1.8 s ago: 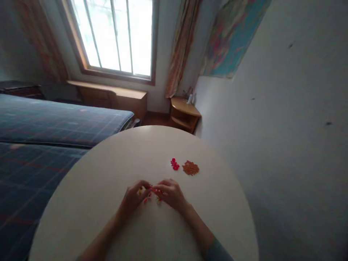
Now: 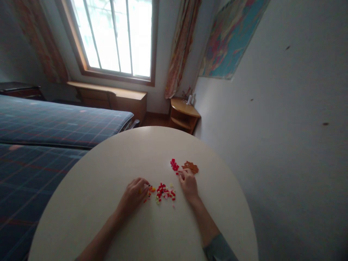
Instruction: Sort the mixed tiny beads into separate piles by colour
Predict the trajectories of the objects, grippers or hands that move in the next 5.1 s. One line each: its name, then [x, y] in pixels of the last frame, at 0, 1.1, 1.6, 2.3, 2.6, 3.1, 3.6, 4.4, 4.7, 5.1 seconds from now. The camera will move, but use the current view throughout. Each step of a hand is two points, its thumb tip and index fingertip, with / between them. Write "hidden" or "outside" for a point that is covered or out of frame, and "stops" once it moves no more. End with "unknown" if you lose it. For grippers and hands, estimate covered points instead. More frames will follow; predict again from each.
left hand: [147, 187]/[149, 187] [148, 188]/[149, 187] [153, 197]/[159, 190] [154, 194]/[158, 194] [151, 191]/[152, 194] [149, 189]/[149, 192] [149, 189]/[150, 191] [149, 191]/[151, 194] [149, 192]/[151, 193] [149, 188]/[149, 189]
right hand: [181, 174]/[178, 173] [181, 176]/[175, 174] [181, 176]/[175, 173] [181, 176]/[176, 173] [181, 176]/[175, 174] [181, 176]/[175, 174] [181, 176]/[175, 174] [182, 176]/[175, 174] [181, 176]/[175, 174] [174, 177]/[167, 174]

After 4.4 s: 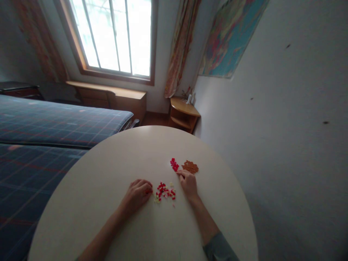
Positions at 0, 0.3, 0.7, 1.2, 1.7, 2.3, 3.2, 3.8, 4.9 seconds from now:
tiny red bead: [151, 191] [151, 190] [151, 187] [152, 188] [153, 189] [172, 174] [179, 173] [178, 171] hidden
left hand: [149, 191]/[151, 193] [149, 191]/[151, 192] [148, 188]/[149, 188] [151, 189]/[149, 189] [151, 190]/[150, 190] [151, 190]/[152, 190] [153, 193]/[155, 192] [152, 193]/[155, 191] [154, 199]/[159, 197]
right hand: [182, 175]/[175, 173] [181, 175]/[175, 173] [174, 176]/[167, 174] [154, 190]/[152, 190] [154, 189]/[154, 191] [174, 174]/[173, 175] [181, 174]/[177, 175] stops

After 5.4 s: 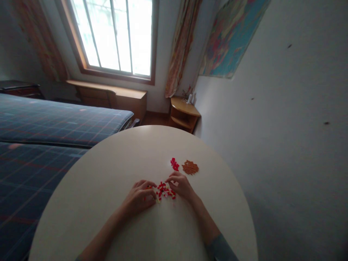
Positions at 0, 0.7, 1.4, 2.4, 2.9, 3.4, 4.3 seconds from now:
tiny red bead: hidden [159, 194] [167, 183] [179, 175] [178, 173] [178, 172] hidden
left hand: [153, 199]/[154, 199] [151, 201]/[156, 197] [153, 202]/[156, 196] [153, 202]/[157, 195] [152, 199]/[156, 195] [152, 194]/[159, 194] [151, 192]/[156, 193]
right hand: [170, 183]/[166, 184] [163, 198]/[160, 201] [169, 184]/[167, 185] [183, 176]/[179, 178] [182, 175]/[177, 175] stops

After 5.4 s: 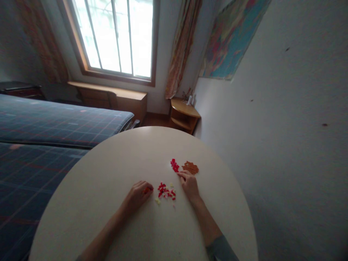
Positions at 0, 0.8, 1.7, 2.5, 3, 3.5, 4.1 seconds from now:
tiny red bead: [152, 190] [152, 188] [152, 187] [171, 176] [179, 173] stops
right hand: [182, 177]/[176, 174] [182, 176]/[176, 173] [177, 178]/[171, 175] [173, 177]/[171, 177] [180, 175]/[179, 174] stops

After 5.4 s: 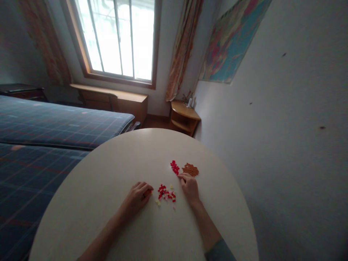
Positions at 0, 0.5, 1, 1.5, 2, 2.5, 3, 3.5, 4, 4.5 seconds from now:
tiny red bead: hidden hidden [174, 200] [174, 200] [174, 199] [177, 180] [179, 179] [179, 178] [178, 175] [177, 174]
right hand: [182, 179]/[176, 176] [181, 178]/[176, 175] [181, 179]/[175, 177] [177, 196]/[175, 197] [175, 201]/[174, 200] [179, 180]/[180, 182] [183, 178]/[181, 179] [183, 180]/[178, 180] [183, 181]/[177, 178] [183, 181]/[176, 176]

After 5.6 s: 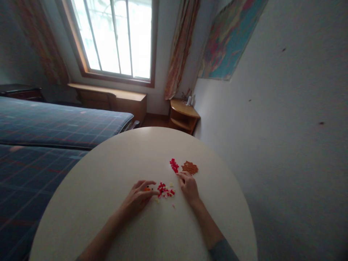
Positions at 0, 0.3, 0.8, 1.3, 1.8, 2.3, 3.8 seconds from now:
tiny red bead: hidden [158, 195] [156, 196] [154, 194] [152, 192] [151, 189] [148, 186]
left hand: [150, 194]/[159, 195] [151, 195]/[159, 196] [153, 195]/[155, 197] [154, 195]/[154, 197] [150, 190]/[150, 192] [150, 190]/[150, 191] [144, 188]/[148, 187]
right hand: [182, 179]/[176, 174] [182, 179]/[175, 174] [182, 180]/[175, 175] [182, 180]/[176, 175] [182, 180]/[176, 175] [181, 179]/[176, 180] [182, 180]/[178, 182]

